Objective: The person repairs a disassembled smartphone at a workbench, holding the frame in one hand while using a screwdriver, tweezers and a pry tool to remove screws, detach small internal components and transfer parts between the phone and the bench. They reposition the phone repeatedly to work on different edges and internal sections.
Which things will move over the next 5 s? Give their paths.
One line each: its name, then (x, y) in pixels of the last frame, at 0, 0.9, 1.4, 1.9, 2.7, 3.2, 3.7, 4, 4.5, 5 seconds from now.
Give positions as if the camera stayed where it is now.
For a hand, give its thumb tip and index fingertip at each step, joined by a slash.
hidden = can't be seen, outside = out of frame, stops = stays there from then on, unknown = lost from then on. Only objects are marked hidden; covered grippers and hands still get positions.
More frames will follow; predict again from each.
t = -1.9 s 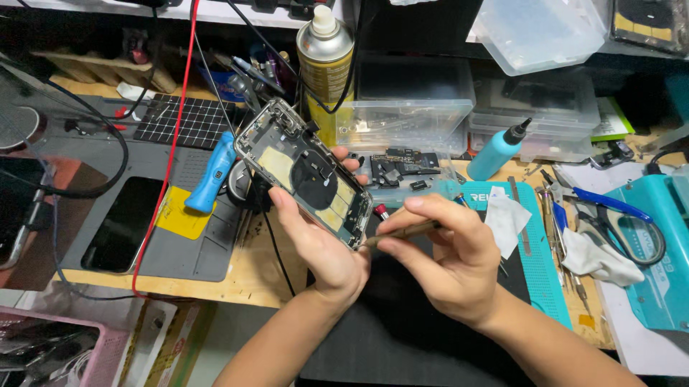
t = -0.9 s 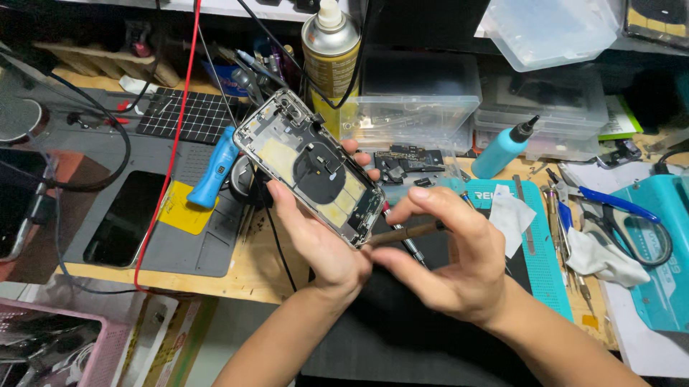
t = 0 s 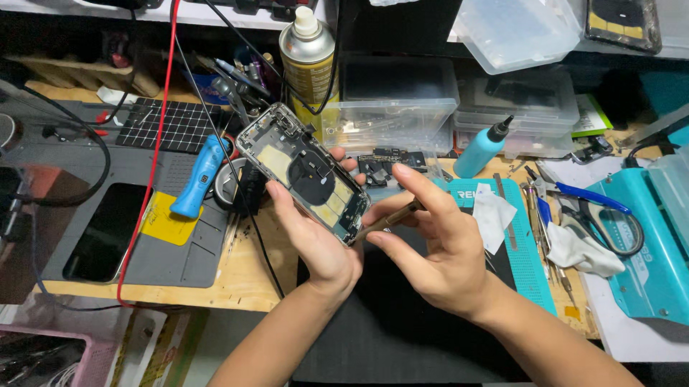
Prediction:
left hand: (267, 186)/(321, 150) (261, 191)/(317, 152) (260, 190)/(321, 152) (262, 189)/(324, 153) (264, 189)/(322, 153) (263, 192)/(319, 153) (263, 192)/(317, 152) (267, 191)/(321, 155) (267, 188)/(330, 152) (245, 188)/(326, 154)
right hand: (378, 241)/(398, 172) (367, 244)/(391, 183) (364, 246)/(386, 185) (361, 250)/(382, 194) (362, 246)/(387, 184) (364, 249)/(386, 181) (364, 243)/(387, 179) (365, 245)/(388, 178) (368, 251)/(394, 185) (370, 252)/(406, 177)

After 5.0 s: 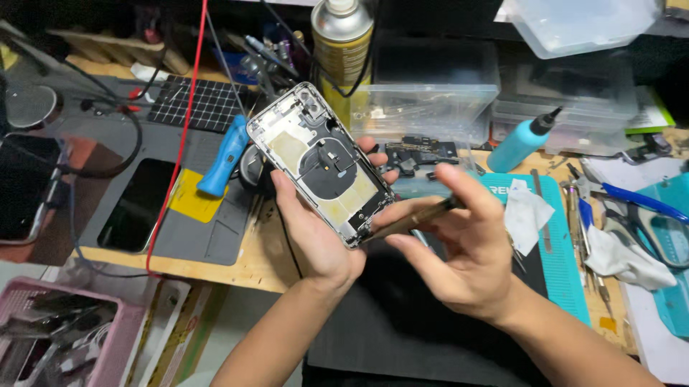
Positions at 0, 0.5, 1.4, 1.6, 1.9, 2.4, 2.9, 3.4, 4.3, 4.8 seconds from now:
opened smartphone frame: (321, 164) (302, 185) (390, 186) (401, 182) (414, 168) (439, 169) (445, 186) (415, 220) (395, 237) (400, 243)
brass-colored screwdriver: (410, 220) (437, 144) (458, 225) (457, 234) (472, 244) (472, 244) (472, 244) (472, 244) hidden hidden
curved metal tweezers: (513, 232) (513, 232) (513, 232) (513, 232) (513, 232) (507, 214) (574, 197) (549, 165) (500, 185) hidden
left hand: (271, 170)/(354, 140) (248, 177)/(322, 154) (386, 185)/(409, 164) (393, 171)/(422, 158) (411, 182)/(432, 155) (399, 193)/(405, 179) (401, 195)/(399, 182) (417, 204)/(409, 121) (343, 135)/(433, 152) (357, 140)/(442, 159)
right hand: (396, 244)/(441, 167) (436, 151)/(434, 147) (464, 246)/(468, 231) (446, 241)/(451, 229) (485, 229)/(501, 223) (479, 235)/(495, 226) (520, 208)/(527, 209) (466, 188)/(465, 171) (476, 188)/(462, 169) (450, 219)/(441, 200)

